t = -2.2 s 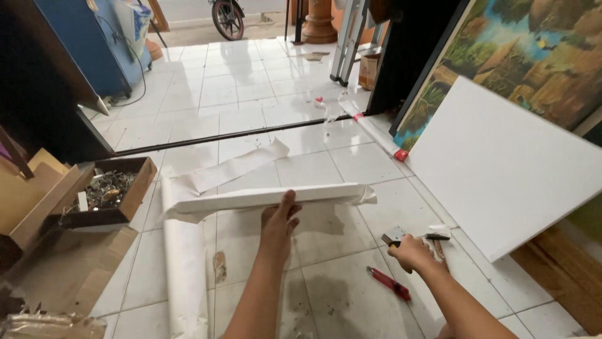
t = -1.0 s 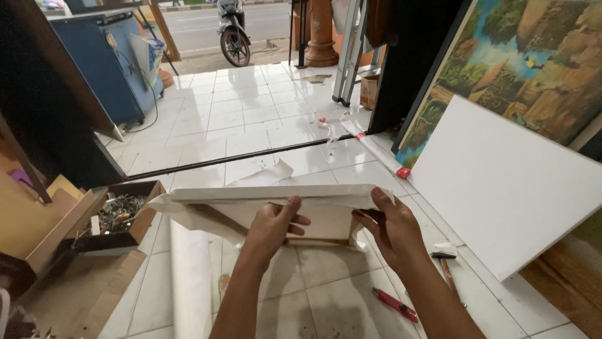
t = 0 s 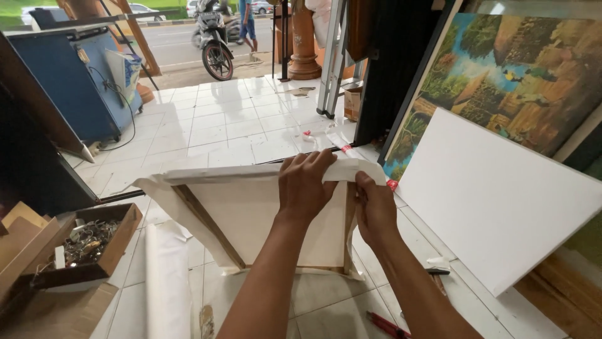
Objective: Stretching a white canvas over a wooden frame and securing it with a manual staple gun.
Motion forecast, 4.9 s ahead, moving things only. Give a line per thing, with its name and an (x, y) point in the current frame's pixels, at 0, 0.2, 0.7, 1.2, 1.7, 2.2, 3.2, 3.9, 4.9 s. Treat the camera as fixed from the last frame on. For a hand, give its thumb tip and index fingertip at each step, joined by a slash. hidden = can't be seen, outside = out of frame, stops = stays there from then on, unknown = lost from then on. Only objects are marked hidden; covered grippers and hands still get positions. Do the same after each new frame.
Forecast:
metal staple gun: hidden hidden hidden hidden hidden (423, 324) (366, 241) (350, 175) (365, 257)
left hand: (332, 176)/(332, 159) (338, 191)/(330, 162) (332, 168)/(327, 160) (321, 175)/(321, 166) (330, 178)/(328, 148) (337, 164)/(328, 154) (330, 156)/(321, 146) (335, 153)/(325, 145) (332, 165)/(327, 154)
right hand: (358, 169)/(352, 174) (353, 177)/(351, 177) (347, 175)/(345, 194) (342, 169)/(342, 177) (342, 167)/(346, 175) (382, 226)/(386, 229) (372, 241)/(363, 239) (342, 190)/(352, 185) (356, 253)/(363, 261)

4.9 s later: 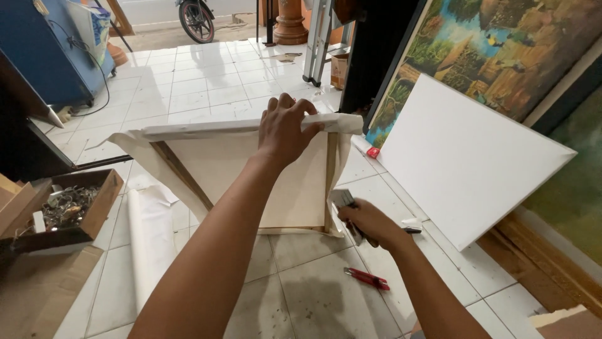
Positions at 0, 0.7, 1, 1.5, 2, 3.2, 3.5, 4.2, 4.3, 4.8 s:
white canvas on wooden frame with loose edges: (246, 174) (254, 203) (251, 200) (249, 205) (253, 218) (273, 262) (274, 263) (293, 260) (296, 255) (321, 257)
metal staple gun: (348, 211) (388, 263) (400, 292) stops
left hand: (318, 123)/(312, 112) (315, 184)/(315, 170) (315, 175)/(316, 162) (311, 175)/(311, 156) (288, 217)/(281, 225) (308, 301)/(314, 291) (314, 281)/(315, 298) (269, 293)/(276, 276) (281, 298)/(290, 285) (258, 311)/(275, 304)
right hand: (340, 212)/(347, 219) (379, 271)/(390, 258) (351, 223)/(356, 227) (329, 170)/(321, 182) (333, 194)/(322, 207) (342, 295)/(333, 300) (351, 278)/(346, 278) (382, 258)/(359, 246) (371, 260)/(354, 257) (403, 260)/(389, 268)

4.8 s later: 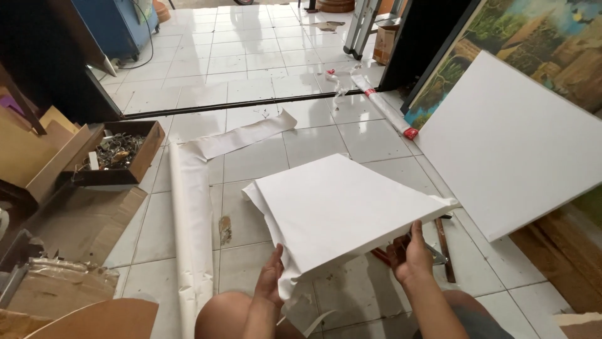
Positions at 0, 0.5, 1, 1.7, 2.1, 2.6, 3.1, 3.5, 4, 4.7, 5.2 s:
white canvas on wooden frame with loose edges: (340, 209) (292, 154) (281, 137) (282, 136) (278, 137) (279, 134) (282, 130) (285, 128) (279, 132) stops
metal staple gun: (435, 254) (435, 254) (435, 254) (435, 254) (435, 254) (404, 226) outside outside outside outside outside
left hand: (278, 247)/(293, 246) (211, 168)/(210, 162) (239, 157)/(256, 152) (342, 85)/(336, 102) (337, 93)/(337, 102) (334, 93)/(332, 101) (337, 83)/(336, 93) (340, 85)/(339, 95) (339, 85)/(338, 95) (307, 87)/(311, 93) (308, 91)/(309, 96)
right hand: (421, 221)/(406, 227) (370, 128)/(360, 134) (346, 92)/(341, 104) (346, 91)/(342, 95) (386, 215)/(391, 211) (390, 246)/(411, 241) (367, 145)/(366, 138) (349, 111)/(353, 119) (347, 106)/(352, 118) (328, 141)/(326, 125) (320, 133)/(325, 111)

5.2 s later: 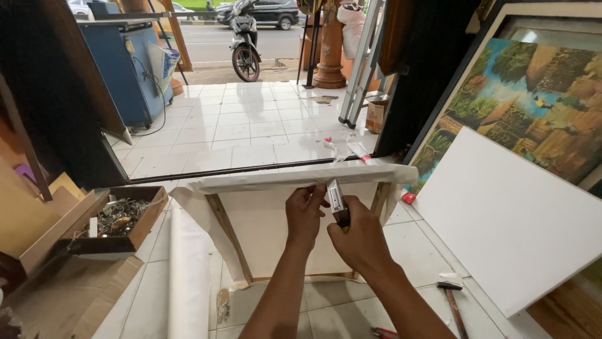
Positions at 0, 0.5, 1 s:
metal staple gun: (337, 202) (328, 207) (348, 226)
left hand: (322, 184)/(322, 187) (322, 184)/(324, 189) (328, 198)/(330, 202)
right hand: (336, 226)/(339, 204) (332, 219)/(343, 205) (343, 226)/(354, 227)

